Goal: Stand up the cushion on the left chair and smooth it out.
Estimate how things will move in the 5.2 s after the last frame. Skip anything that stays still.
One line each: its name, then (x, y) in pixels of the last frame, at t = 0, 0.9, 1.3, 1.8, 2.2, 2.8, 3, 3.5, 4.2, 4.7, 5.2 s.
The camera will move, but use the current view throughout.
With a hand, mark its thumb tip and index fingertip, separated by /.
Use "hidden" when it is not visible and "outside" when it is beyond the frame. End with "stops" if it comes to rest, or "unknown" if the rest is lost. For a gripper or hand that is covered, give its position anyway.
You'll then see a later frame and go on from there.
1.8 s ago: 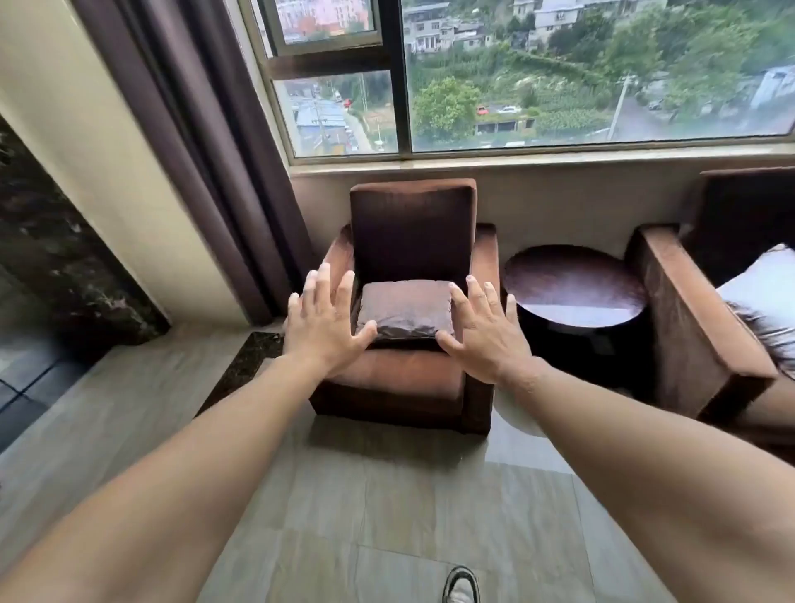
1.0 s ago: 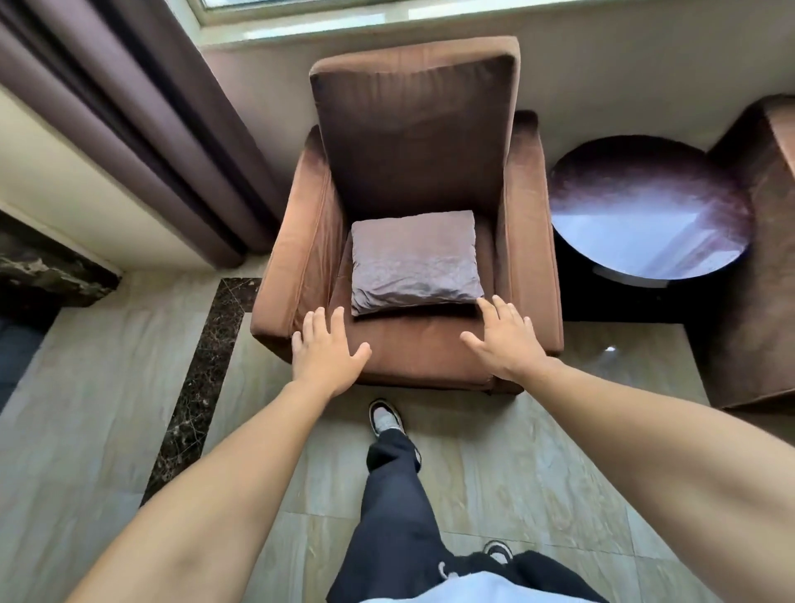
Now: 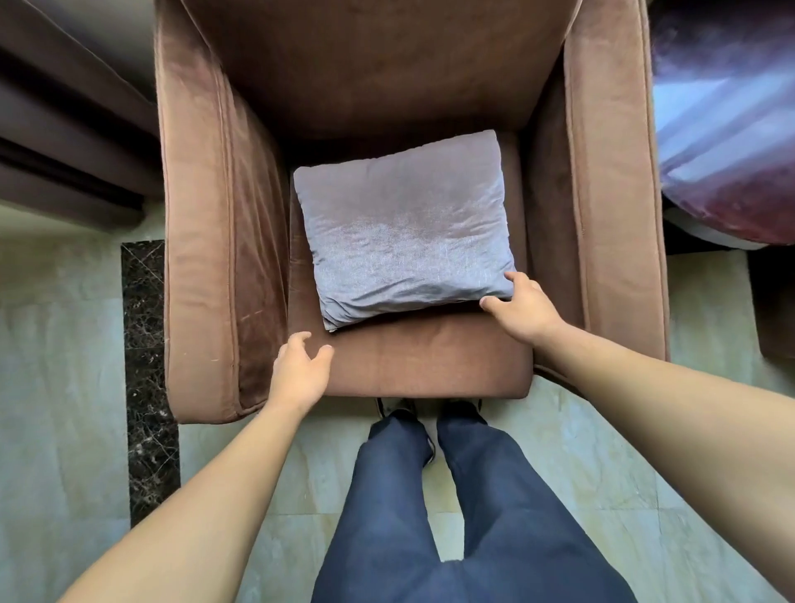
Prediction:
wrinkled gray velvet cushion: (404, 229) (405, 233) (406, 233) (390, 137) (389, 124) (391, 110) (398, 103) (396, 118) (397, 122) (389, 120) (390, 120)
left hand: (326, 347)/(307, 336) (342, 206)/(335, 230) (340, 217)/(335, 223) (306, 188)/(299, 156) (301, 163)/(291, 132) (268, 68)/(265, 66) (268, 52)/(266, 55) (303, 185)/(299, 159) (315, 175)/(306, 165) (350, 176)/(341, 128) (296, 166)/(266, 112)
right hand: (484, 298)/(510, 272) (458, 192)/(491, 212) (469, 202)/(483, 204) (477, 172)/(489, 138) (471, 157)/(484, 133) (497, 36)/(505, 40) (516, 25)/(524, 30) (505, 161)/(504, 141) (485, 164)/(489, 155) (435, 172)/(436, 135) (488, 143)/(521, 75)

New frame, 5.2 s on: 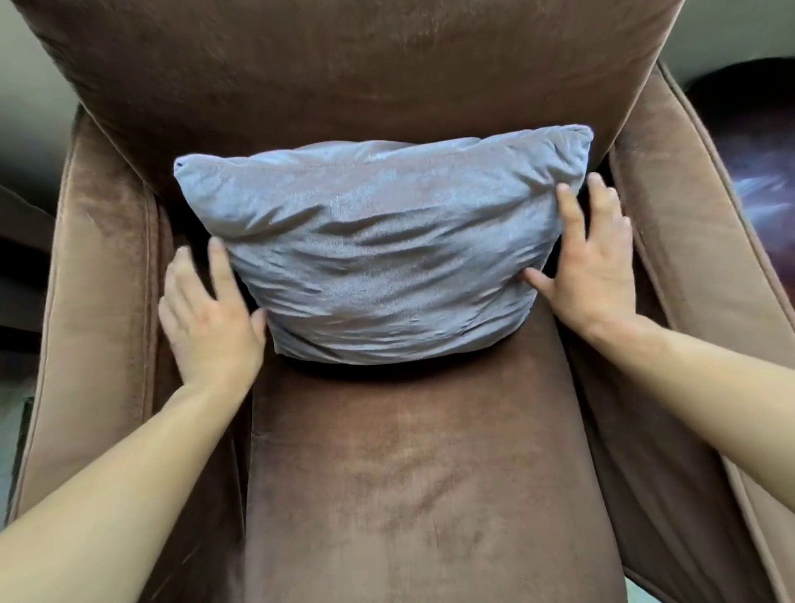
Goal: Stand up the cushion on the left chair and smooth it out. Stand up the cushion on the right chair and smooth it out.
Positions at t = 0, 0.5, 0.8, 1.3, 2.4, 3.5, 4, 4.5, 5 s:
wrinkled gray velvet cushion: (390, 249) (392, 246) (393, 246) (383, 226) (394, 229) (394, 229) (394, 229) (394, 229) hidden
left hand: (258, 316)/(213, 250) (260, 273)/(240, 191) (246, 361)/(254, 337) (287, 356)/(286, 352) (359, 442)/(302, 390) unknown
right hand: (528, 273)/(569, 192) (543, 233)/(530, 156) (551, 279)/(570, 250) (516, 316)/(516, 335) (505, 412)/(528, 354) unknown

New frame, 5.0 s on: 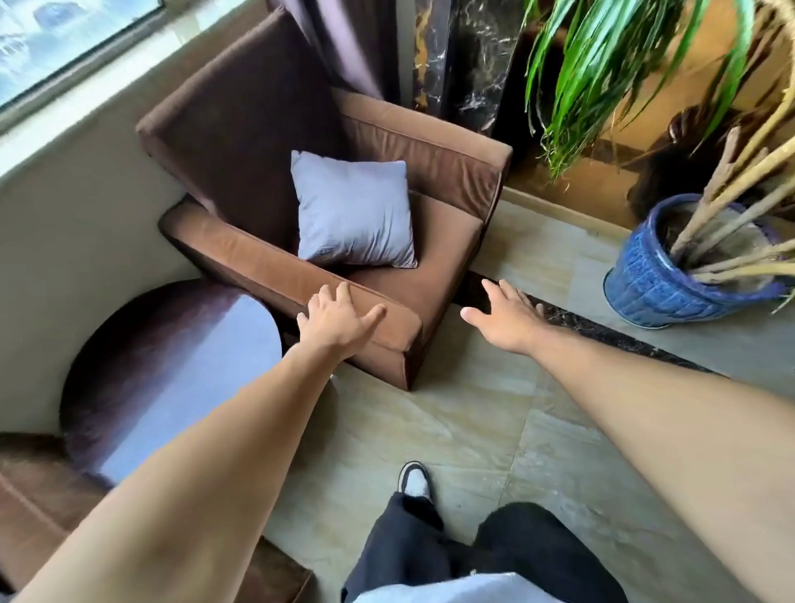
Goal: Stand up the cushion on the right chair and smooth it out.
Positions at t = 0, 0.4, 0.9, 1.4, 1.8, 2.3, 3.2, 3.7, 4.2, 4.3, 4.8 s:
plump shiny silver cushion: (354, 211) (354, 211) (354, 211) (354, 211) (354, 211) (353, 200) (320, 158) (318, 166) (316, 166) (318, 160) (318, 157)
left hand: (382, 304)/(341, 282) (385, 236)/(347, 233) (401, 207)/(363, 214) (374, 194)/(343, 207) (368, 197)/(344, 208) (327, 192)/(311, 215) (325, 205)/(316, 203) (322, 209)/(303, 213) (321, 212)/(306, 214) (310, 199)/(299, 201) (238, 185)/(249, 194)
right hand: (463, 307)/(486, 280) (466, 228)/(478, 211) (456, 188)/(457, 179) (415, 178)/(420, 172) (401, 183)/(411, 184) (390, 194)/(394, 210) (356, 135)/(346, 137) (354, 150)/(342, 147) (348, 154)/(341, 153) (345, 142)/(339, 146) (317, 103)/(323, 116)

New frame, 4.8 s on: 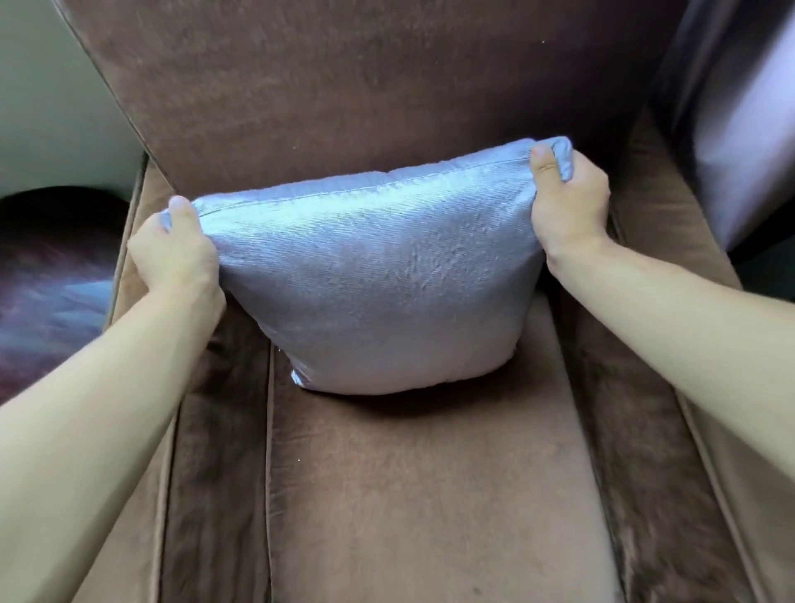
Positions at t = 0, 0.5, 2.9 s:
left hand: (172, 193)/(197, 221) (209, 311)/(225, 300) (344, 281)/(299, 225)
right hand: (541, 151)/(532, 185) (551, 226)/(531, 247) (446, 241)/(457, 179)

